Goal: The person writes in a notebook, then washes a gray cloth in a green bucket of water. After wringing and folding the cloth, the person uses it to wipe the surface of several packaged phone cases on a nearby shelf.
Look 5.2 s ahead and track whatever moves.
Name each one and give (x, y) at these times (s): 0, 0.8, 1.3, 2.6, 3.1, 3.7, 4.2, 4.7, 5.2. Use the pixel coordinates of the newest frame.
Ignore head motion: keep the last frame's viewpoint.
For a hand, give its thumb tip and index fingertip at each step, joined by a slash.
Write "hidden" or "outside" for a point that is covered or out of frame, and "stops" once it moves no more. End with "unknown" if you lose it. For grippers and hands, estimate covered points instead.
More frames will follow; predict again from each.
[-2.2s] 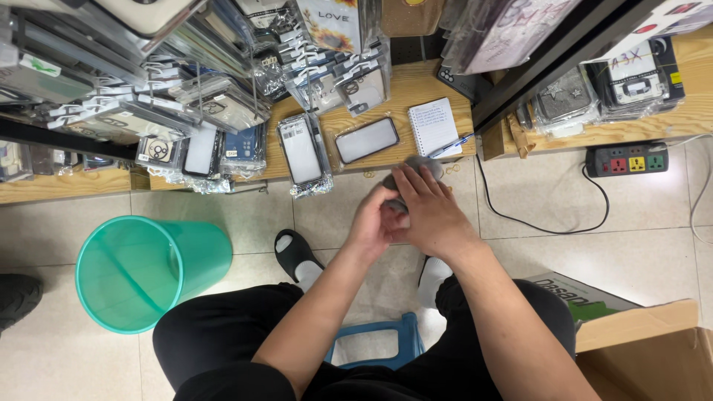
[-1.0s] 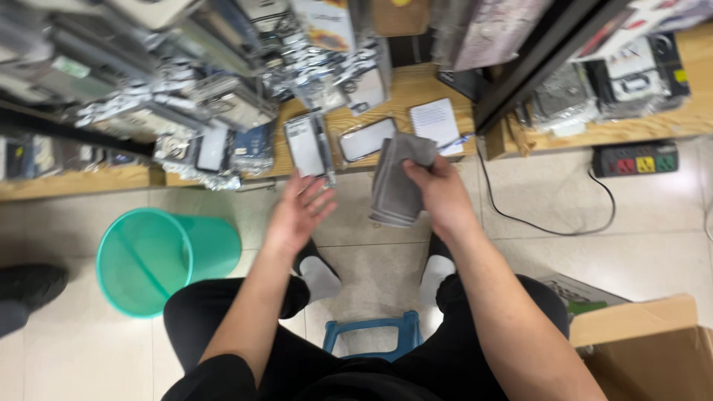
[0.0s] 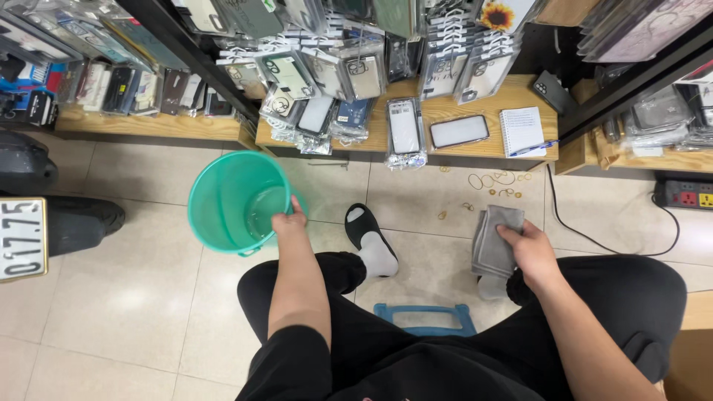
gray cloth: (497, 241) (591, 280) (641, 365) (477, 249) (422, 273) (461, 261) (445, 273) (519, 283) (490, 285)
green plastic bucket: (242, 203) (420, 193) (508, 313) (509, 299) (493, 296) (496, 289) (502, 292) stops
left hand: (277, 215)/(282, 202) (352, 255)/(342, 230) (410, 336)/(404, 255) (421, 350)/(408, 282) (415, 358)/(394, 298) (425, 352)/(402, 291) (453, 340)/(469, 307) (466, 278)/(468, 271) (435, 300)/(435, 290)
right hand: (497, 232)/(503, 224) (596, 258)/(599, 246) (644, 339)/(645, 312) (461, 288)/(474, 261) (416, 282)/(417, 277) (480, 253)/(482, 258) (441, 273)/(451, 272) (518, 274)/(520, 260) (502, 278)/(502, 267)

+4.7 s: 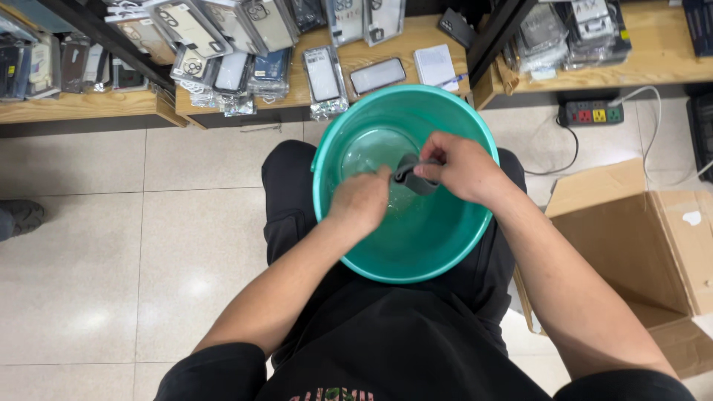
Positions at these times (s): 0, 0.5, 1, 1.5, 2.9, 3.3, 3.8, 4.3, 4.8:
gray cloth: (412, 175) (395, 188) (378, 174) (378, 174) (350, 207) (335, 203) (307, 232) (344, 229) (355, 195)
green plastic bucket: (403, 183) (403, 183) (385, 200) (379, 202) (360, 203) stops
left hand: (384, 196)/(386, 190) (366, 228)/(366, 220) (366, 247)/(366, 239) (370, 248)/(364, 245) (357, 225)/(358, 217) (354, 200)/(352, 199) (347, 196)/(354, 190) (347, 216)/(343, 196) (364, 219)/(358, 215)
right hand: (423, 179)/(425, 168) (414, 188)/(416, 183) (410, 230)/(409, 215) (406, 237)/(401, 223) (378, 238)/(380, 220) (359, 220)/(363, 202) (346, 235)/(335, 176) (389, 219)/(390, 203) (383, 271)/(377, 248)

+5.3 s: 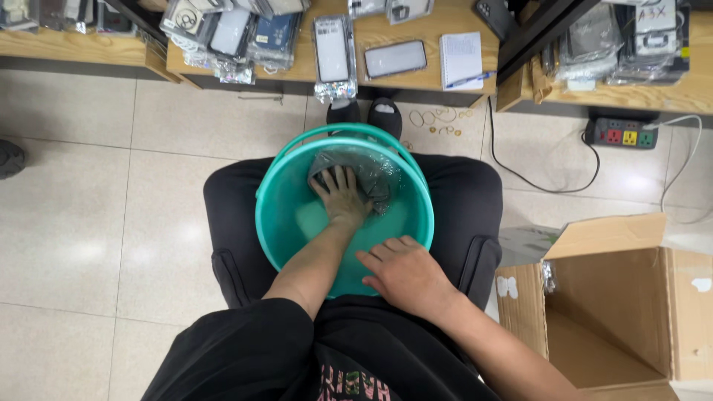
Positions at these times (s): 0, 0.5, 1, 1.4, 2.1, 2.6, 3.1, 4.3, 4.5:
gray cloth: (351, 186) (353, 199) (362, 246) (355, 221) (357, 181) (349, 176) (358, 225) (329, 173) (353, 184)
left hand: (376, 207)/(350, 179) (377, 229)/(356, 205) (378, 260)/(371, 249) (357, 243)/(350, 230) (357, 180)/(356, 165) (377, 218)/(358, 193) (364, 257)/(365, 229) (350, 173)/(346, 157) (340, 155)/(354, 173)
right hand: (367, 287)/(363, 262) (366, 283)/(362, 256) (379, 270)/(365, 214) (378, 224)/(384, 226) (376, 207)/(366, 200) (377, 214)/(369, 208) (365, 252)/(363, 196) (325, 191)/(327, 202) (375, 170)/(375, 181)

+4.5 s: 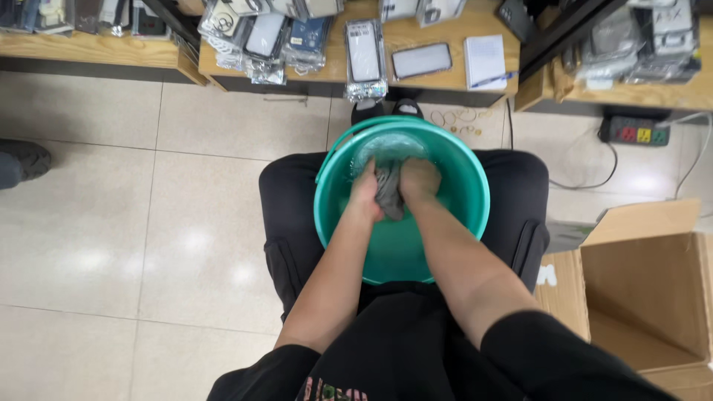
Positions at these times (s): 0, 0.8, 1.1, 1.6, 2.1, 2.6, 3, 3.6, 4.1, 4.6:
gray cloth: (389, 189) (378, 187) (381, 199) (385, 208) (382, 193) (385, 213) (370, 189) (387, 199) (368, 181) (383, 192)
left hand: (380, 161)/(388, 179) (374, 167)/(375, 180) (379, 170)/(377, 186) (378, 178)/(362, 188) (377, 171)/(378, 180) (377, 178)/(358, 183) (377, 181)/(385, 189) (380, 164)/(358, 168) (374, 162)/(370, 173) (375, 164)/(374, 178)
right hand: (410, 176)/(408, 187) (361, 185)/(370, 204) (392, 172)/(401, 179) (403, 189)/(412, 185) (384, 166)/(391, 177) (404, 200)/(409, 201) (355, 187)/(365, 197) (403, 202)/(406, 206) (361, 175)/(368, 192) (389, 167)/(403, 174)

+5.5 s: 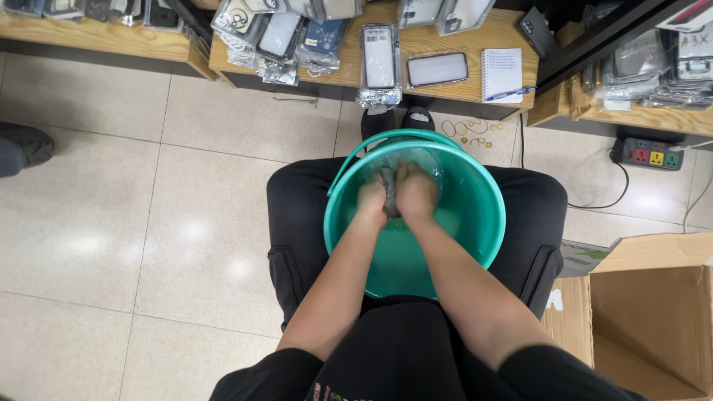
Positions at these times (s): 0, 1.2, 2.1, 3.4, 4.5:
gray cloth: (389, 189) (386, 203) (379, 182) (381, 187) (384, 191)
left hand: (384, 175)/(389, 183) (388, 166)/(394, 177) (389, 171)/(392, 179) (384, 184)/(392, 193) (392, 176)/(401, 191)
right hand: (398, 174)/(397, 183) (386, 174)/(395, 188) (375, 191)/(379, 200) (383, 179)/(393, 192) (389, 181)/(395, 196)

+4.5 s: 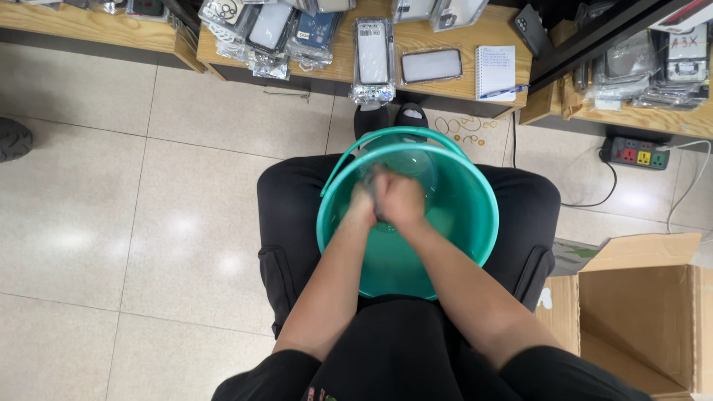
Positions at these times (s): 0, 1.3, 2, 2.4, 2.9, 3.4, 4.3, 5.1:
gray cloth: (374, 189) (384, 191) (383, 199) (389, 201) (383, 195) (377, 194) (381, 192) (388, 183)
left hand: (382, 175)/(391, 189) (383, 180)/(389, 191) (377, 174)/(369, 183) (385, 166)/(391, 181) (388, 169)/(363, 173) (383, 174)/(390, 180) (384, 163)/(388, 168) (382, 173)/(358, 178)
right hand: (378, 180)/(385, 195) (398, 174)/(402, 184) (379, 191)/(383, 188) (388, 175)/(394, 184) (392, 212)/(401, 203) (368, 190)/(377, 197) (376, 179)/(383, 186) (390, 196)/(419, 187)

